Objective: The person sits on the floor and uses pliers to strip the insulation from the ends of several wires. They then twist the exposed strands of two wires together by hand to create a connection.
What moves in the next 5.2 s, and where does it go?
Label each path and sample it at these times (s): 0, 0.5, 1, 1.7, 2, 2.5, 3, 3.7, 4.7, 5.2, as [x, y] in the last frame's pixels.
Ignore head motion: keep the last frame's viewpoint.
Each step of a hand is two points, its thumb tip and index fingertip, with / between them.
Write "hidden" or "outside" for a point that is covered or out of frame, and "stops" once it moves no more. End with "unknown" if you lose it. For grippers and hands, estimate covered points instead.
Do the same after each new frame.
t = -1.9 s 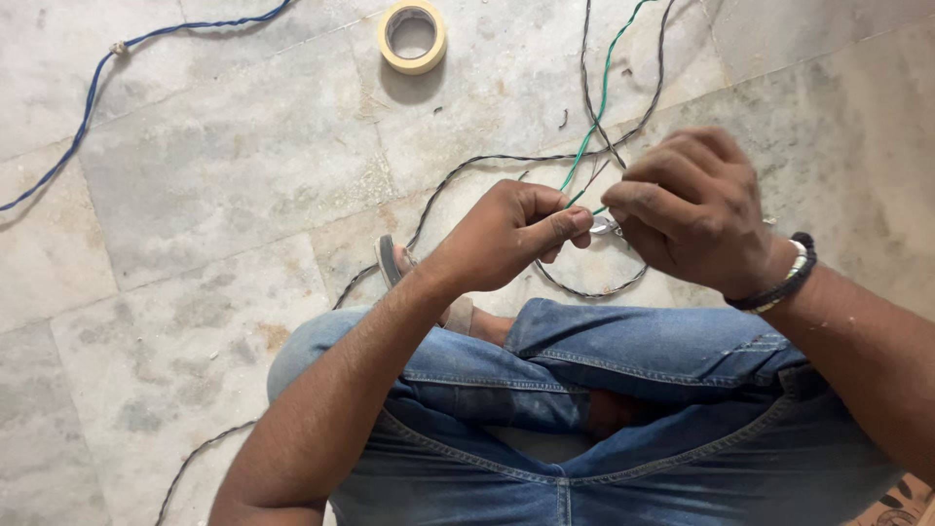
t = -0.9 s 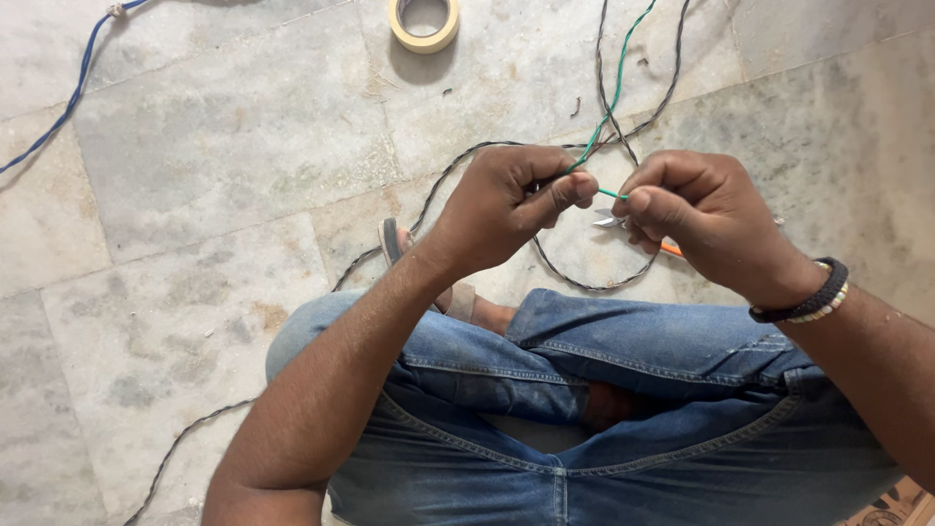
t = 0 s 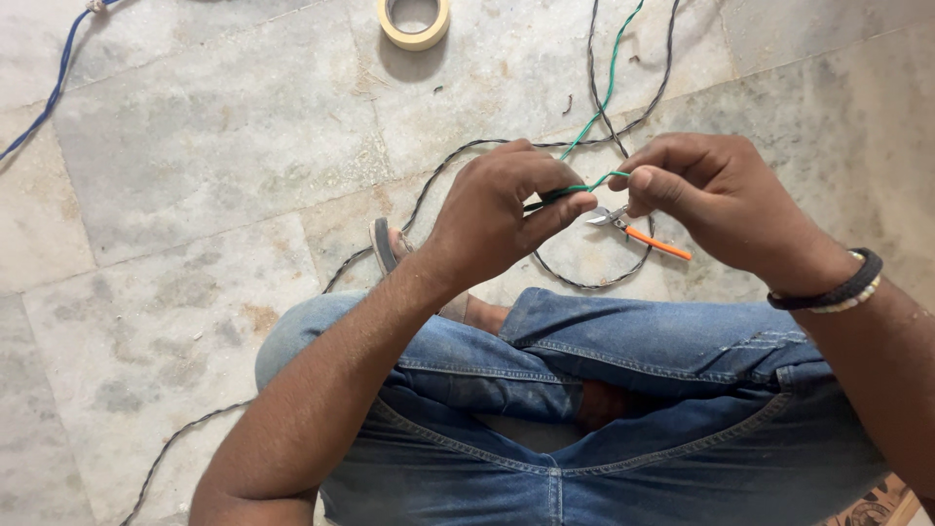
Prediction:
green twisted wire: [599, 113] [599, 113] [598, 102] outside outside outside outside outside outside outside
left hand: [596, 207]/[571, 202] [586, 189]/[569, 205] [581, 201]/[563, 199] [588, 162]/[560, 170] [577, 148]/[571, 165] [574, 134]/[554, 166] [566, 137]/[562, 158] [595, 131]/[565, 166] [556, 71]/[543, 135] [559, 86]/[544, 131]
right hand: [635, 180]/[620, 183] [626, 210]/[616, 210] [620, 213]/[620, 200] [614, 162]/[613, 164] [610, 167]/[608, 169] [589, 177]/[595, 175] [603, 146]/[594, 138] [594, 141]/[596, 140] [605, 126]/[612, 67] [585, 101]/[594, 101]

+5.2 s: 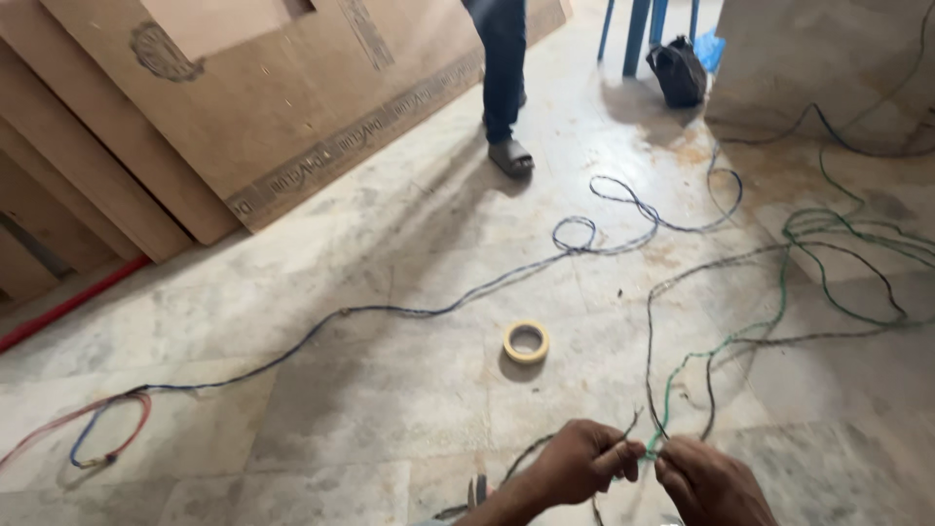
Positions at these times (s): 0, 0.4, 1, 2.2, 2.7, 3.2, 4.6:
green twisted wire: [777, 319] [780, 338] [807, 344] [688, 344] [696, 361] [703, 376] [658, 358]
left hand: [639, 444]/[629, 475] [628, 467]/[614, 473] [638, 473]/[630, 482] [637, 468]/[624, 502] unknown
right hand: [660, 465]/[668, 469] [646, 472]/[644, 463] [634, 466]/[634, 483] [657, 498]/[666, 489] unknown

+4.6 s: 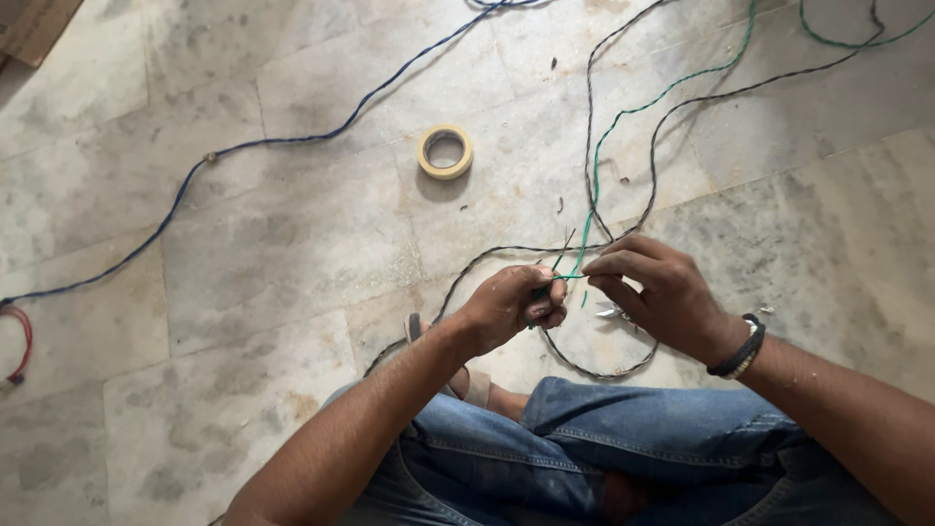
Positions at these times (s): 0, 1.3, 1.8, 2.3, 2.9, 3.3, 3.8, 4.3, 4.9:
green twisted wire: [617, 120] [590, 150] [595, 160] [595, 169] [601, 190] [604, 198] [607, 202] stops
left hand: [545, 270]/[555, 298] [548, 278]/[563, 308] [561, 282]/[567, 307] [558, 301]/[555, 337] [564, 313]/[564, 342] [562, 315]/[558, 328] [561, 302]/[568, 327] [561, 300]/[565, 327] [555, 299]/[553, 326]
right hand: [592, 282]/[588, 267] [597, 284]/[603, 275] [607, 263]/[619, 295] [588, 308]/[579, 292] [612, 297]/[607, 278] [602, 292]/[606, 309] [603, 295]/[602, 276] [605, 300]/[610, 273] [614, 285]/[610, 265]

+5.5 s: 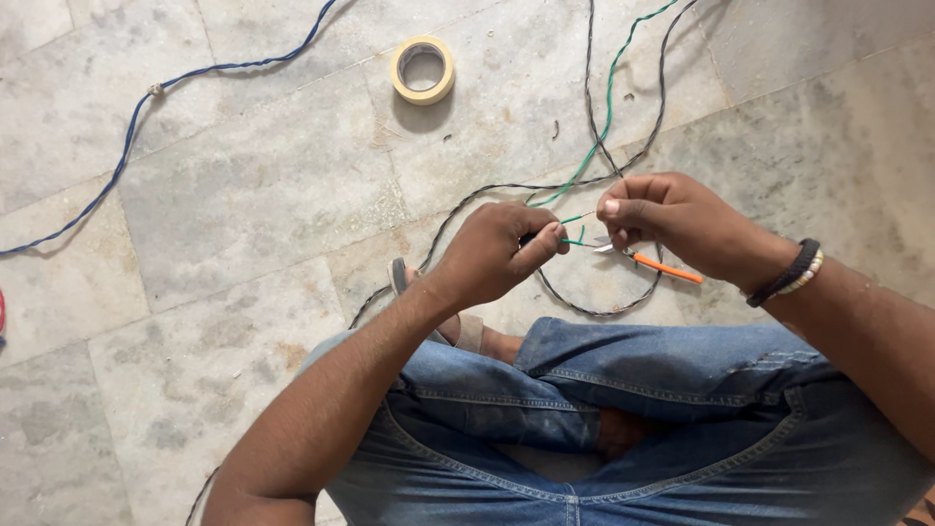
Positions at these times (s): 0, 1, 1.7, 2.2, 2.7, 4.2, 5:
green twisted wire: [609, 114] [600, 145] [619, 121] [631, 85] stops
black twisted wire: [590, 181] [590, 181] [558, 146] [602, 111] [540, 156] [508, 135] [515, 129]
orange-handled cutting pliers: [643, 254] [643, 254] [643, 254] [622, 231] [629, 193] [603, 202] [606, 203]
left hand: [561, 232]/[558, 246] [529, 169]/[524, 166] [529, 219]/[507, 215] [541, 179]/[534, 181] [567, 209]/[564, 211] [556, 194]/[561, 192] [567, 201]/[574, 208]
right hand: [607, 202]/[599, 214] [684, 146]/[681, 148] [724, 163]/[739, 158] [629, 240]/[626, 220] [632, 185]/[610, 199] [598, 232]/[583, 230] [610, 224]/[592, 189]

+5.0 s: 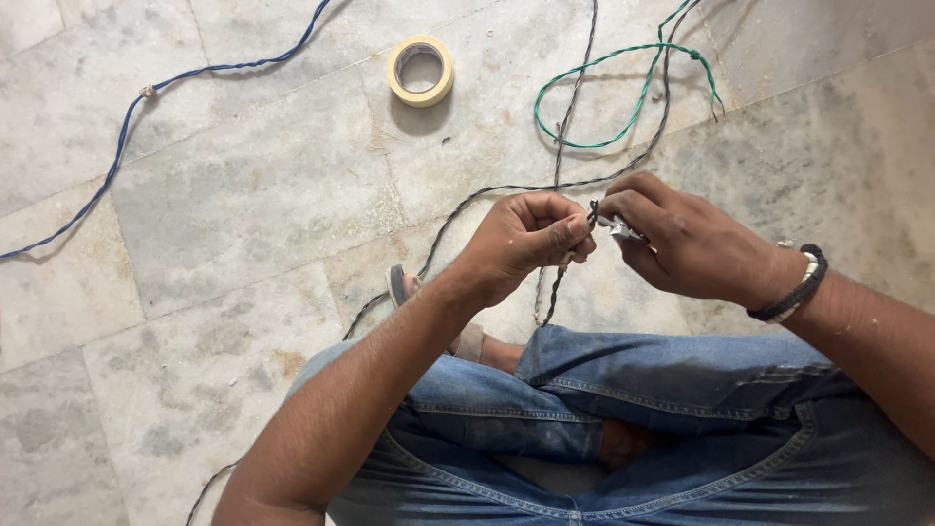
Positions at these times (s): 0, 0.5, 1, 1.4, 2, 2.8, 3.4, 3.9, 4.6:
left hand: [579, 222]/[586, 228] [587, 222]/[591, 224] [593, 227]/[594, 218] [589, 230]/[590, 230] [595, 235]/[594, 234] [600, 243]/[598, 245] [604, 243]/[600, 247] [602, 240]/[600, 245] [594, 245]/[570, 249]
right hand: [624, 244]/[605, 208] [626, 244]/[609, 212] [623, 234]/[610, 203] [622, 236]/[611, 207] [621, 239]/[615, 224] [613, 229]/[616, 201] [613, 229]/[619, 209] [612, 213]/[622, 194] [605, 221]/[613, 196]

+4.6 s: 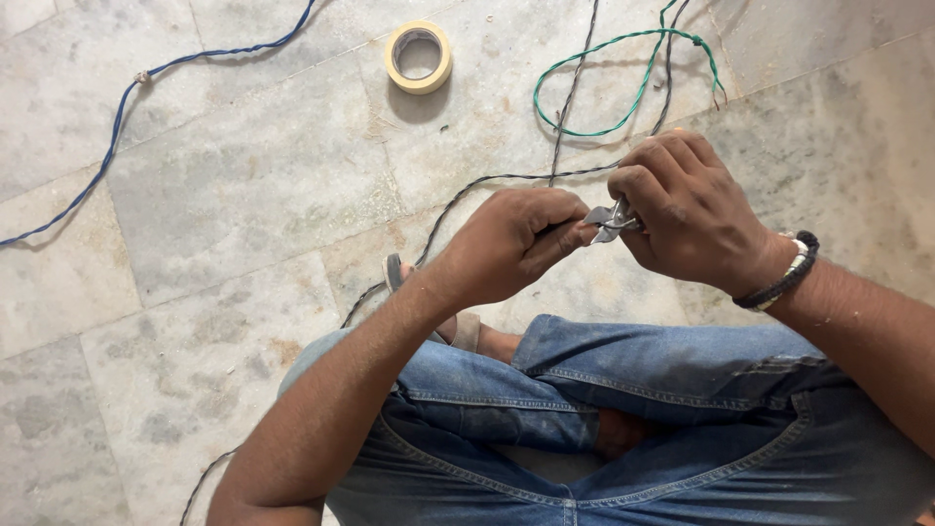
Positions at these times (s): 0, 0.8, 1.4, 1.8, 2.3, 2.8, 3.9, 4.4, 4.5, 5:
orange-handled cutting pliers: [619, 219] [619, 231] [624, 223] [624, 233] [631, 234] [631, 240] [638, 230] stops
left hand: [596, 235]/[572, 238] [593, 251]/[582, 265] [596, 237]/[591, 234] [593, 243]/[592, 246] [596, 237]/[602, 253] [601, 227]/[603, 269] [604, 245]/[603, 235] [606, 245]/[605, 235] [607, 246]/[606, 236] [609, 246]/[611, 252]
right hand: [608, 210]/[617, 184] [616, 217]/[621, 200] [620, 214]/[623, 200] [622, 224]/[624, 209] [618, 224]/[628, 215] [629, 223]/[630, 212] [628, 216]/[632, 209] [623, 216]/[632, 208] [622, 214]/[632, 208] [608, 224]/[631, 212]

